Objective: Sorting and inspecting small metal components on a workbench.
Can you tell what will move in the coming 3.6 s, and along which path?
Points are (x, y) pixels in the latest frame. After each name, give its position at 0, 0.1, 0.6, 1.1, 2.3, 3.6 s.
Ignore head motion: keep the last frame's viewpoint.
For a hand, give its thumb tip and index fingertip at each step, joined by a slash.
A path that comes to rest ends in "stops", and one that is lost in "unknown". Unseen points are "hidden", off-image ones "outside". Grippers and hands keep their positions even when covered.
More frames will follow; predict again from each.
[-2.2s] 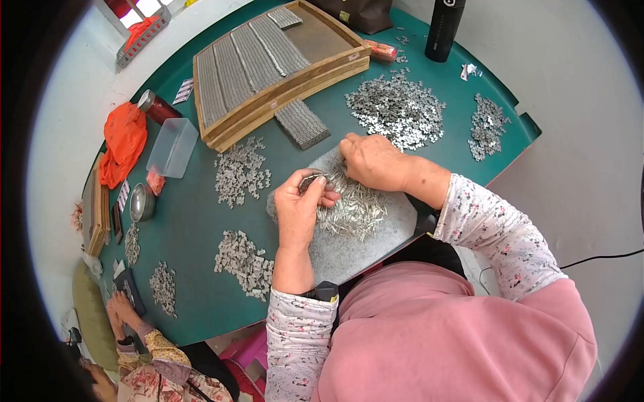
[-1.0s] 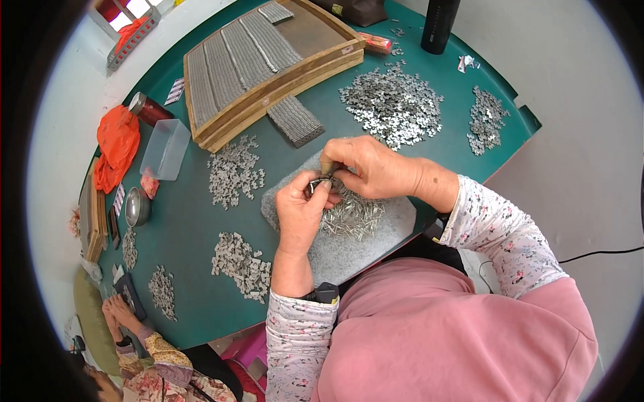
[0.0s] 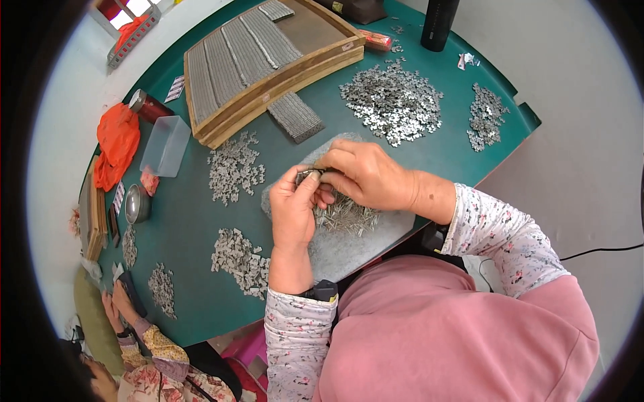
metal link watch band: (310, 174) (307, 175) (297, 172) (300, 171) (315, 175) (320, 184)
left hand: (316, 173)/(322, 169) (313, 173)/(318, 168) (304, 167)/(309, 166) (303, 169)/(308, 169) (321, 173)/(328, 167) (325, 180)/(330, 183)
right hand: (332, 179)/(324, 166) (329, 184)/(323, 170) (340, 154)/(336, 146) (353, 164)/(351, 159) (327, 163)/(326, 160) (334, 178)/(326, 172)

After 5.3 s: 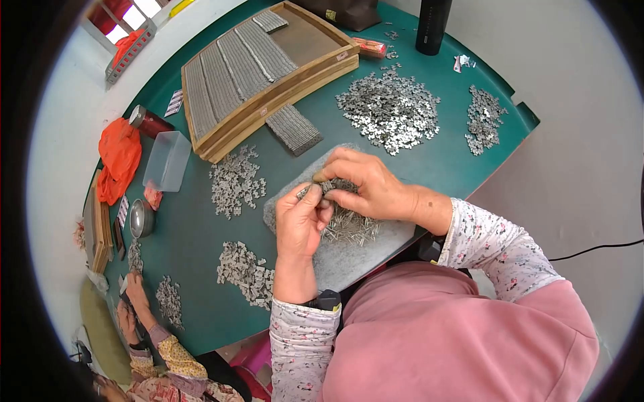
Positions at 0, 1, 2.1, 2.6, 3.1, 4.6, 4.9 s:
metal link watch band: (324, 187) (317, 190) (302, 183) (310, 179) (303, 184) (312, 180) (316, 178)
left hand: (314, 184)/(323, 185) (324, 186)/(332, 196) (315, 177)/(317, 179) (300, 176)/(312, 180) (308, 178)/(312, 180) (292, 174)/(317, 174) (298, 172)/(322, 173)
right hand: (336, 195)/(325, 178) (343, 199)/(332, 182) (366, 157)/(364, 153) (370, 158)/(369, 155) (385, 148)/(378, 144) (368, 165)/(368, 159) (370, 162)/(370, 154)

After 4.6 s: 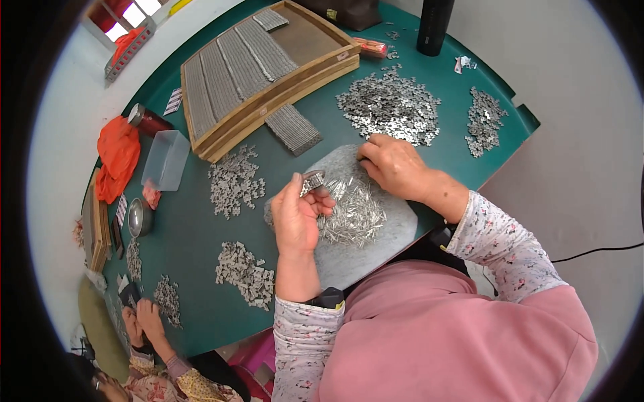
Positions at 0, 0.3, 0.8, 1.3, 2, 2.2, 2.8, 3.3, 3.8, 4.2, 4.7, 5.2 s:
metal link watch band: (311, 181) (314, 178) (307, 185) (305, 185) (304, 184) (306, 184) (307, 184) (307, 184) (306, 185) (308, 185) (322, 185) (324, 186)
small bunch of metal links: hidden hidden hidden hidden (473, 145) (466, 149) (446, 166) (438, 175) (429, 185) stops
single small metal link: (359, 162) (364, 159) hidden hidden (447, 163) (447, 163) (447, 163) (447, 163) (446, 179) (421, 173) hidden hidden
left hand: (290, 175)/(316, 175) (296, 172)/(321, 173) (313, 182)/(316, 181) (310, 182)/(314, 182) (312, 182)/(314, 181) (313, 183)/(315, 182) (314, 182)/(317, 181) (314, 181)/(316, 181) (313, 182)/(316, 181) (318, 182)/(320, 180) (331, 185)/(333, 182) (333, 184)/(336, 182)
right hand: (367, 166)/(367, 160) (369, 163)/(369, 155) (458, 130)/(456, 126) (465, 152)/(463, 147) (462, 161)/(471, 140) (456, 172)/(460, 153) (436, 185)/(440, 158) (418, 204)/(406, 195) (456, 182)/(450, 173) (429, 178)/(426, 171) (353, 187)/(349, 179) (350, 182)/(348, 174)

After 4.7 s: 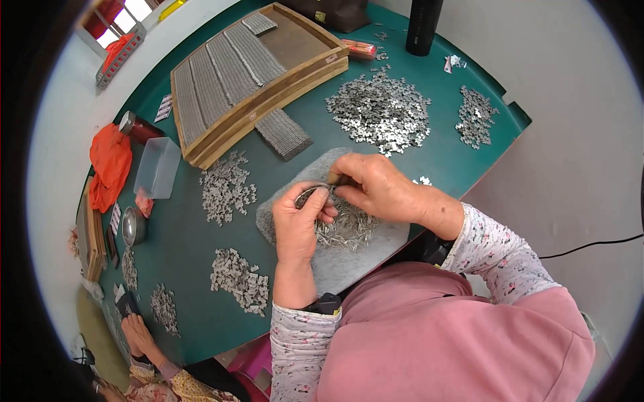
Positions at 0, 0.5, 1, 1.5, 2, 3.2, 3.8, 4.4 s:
metal link watch band: (313, 190) (315, 190) (299, 186) (303, 186) (303, 188) (322, 192) (312, 191) (322, 191)
left hand: (322, 190)/(324, 186) (324, 188)/(327, 186) (305, 184)/(311, 183) (309, 185)/(312, 182) (311, 185)/(316, 183) (330, 191)/(334, 188) (324, 191)/(326, 186) (332, 192)/(335, 188)
right hand: (344, 190)/(339, 183) (341, 186)/(339, 177) (370, 179)/(366, 175) (360, 186)/(356, 181) (360, 182)/(357, 177) (347, 193)/(348, 183) (374, 188)/(375, 180) (350, 188)/(342, 178)

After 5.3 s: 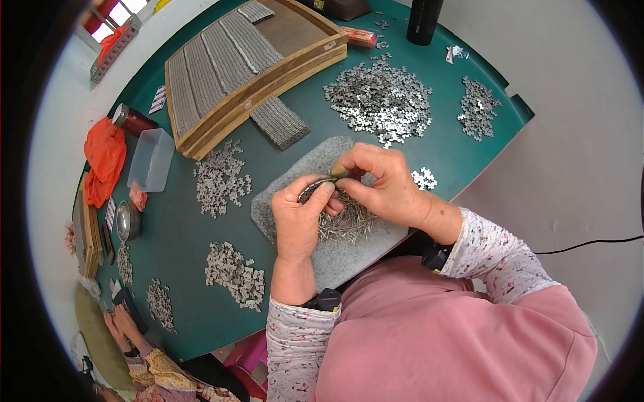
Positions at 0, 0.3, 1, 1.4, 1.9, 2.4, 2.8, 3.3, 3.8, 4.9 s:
metal link watch band: (318, 183) (302, 181) (317, 183) (322, 184) (322, 185) (322, 193) (312, 182) (307, 172) (298, 175) (291, 125)
left hand: (329, 183)/(333, 181) (312, 178)/(315, 174) (328, 182)/(333, 178) (331, 183)/(336, 180) unknown
right hand: (347, 177)/(344, 167) (359, 157)/(352, 151) (352, 168)/(341, 163) (349, 173)/(338, 168) (350, 175)/(341, 165) (346, 185)/(337, 182) (331, 194)/(326, 173) (319, 187)/(311, 166) (314, 178)/(312, 166) (303, 136)/(300, 124)

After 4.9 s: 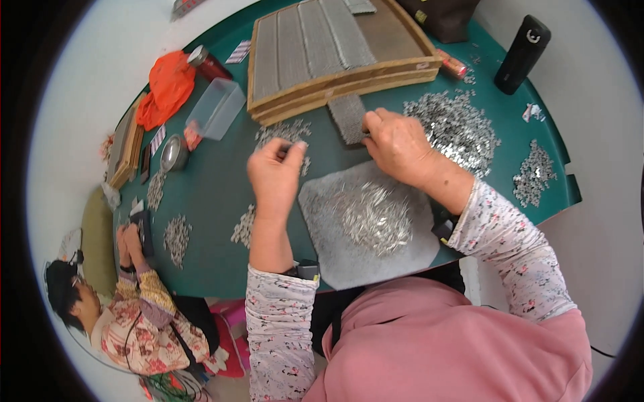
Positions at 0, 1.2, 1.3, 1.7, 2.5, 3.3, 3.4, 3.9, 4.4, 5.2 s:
short metal link strip: (286, 149) (243, 222) (243, 221) (249, 217) (281, 177) (285, 175) (283, 176) (280, 175) (274, 177) (288, 175)
left hand: (302, 147)/(297, 152) (246, 215)/(251, 213) (246, 215)/(251, 214) (252, 213)/(256, 211) (284, 169)/(291, 171) (287, 172)/(291, 171) (287, 172)/(292, 172) (286, 174)/(290, 175) (276, 173)/(279, 174) (289, 175)/(295, 176)
right hand: (370, 143)/(372, 131) (289, 233)/(286, 227) (288, 234)/(286, 229) (292, 238)/(283, 227) (309, 166)/(306, 160) (301, 163)/(302, 159) (296, 168)/(297, 164) (302, 168)/(298, 164) (311, 170)/(312, 162) (303, 174)/(302, 170)

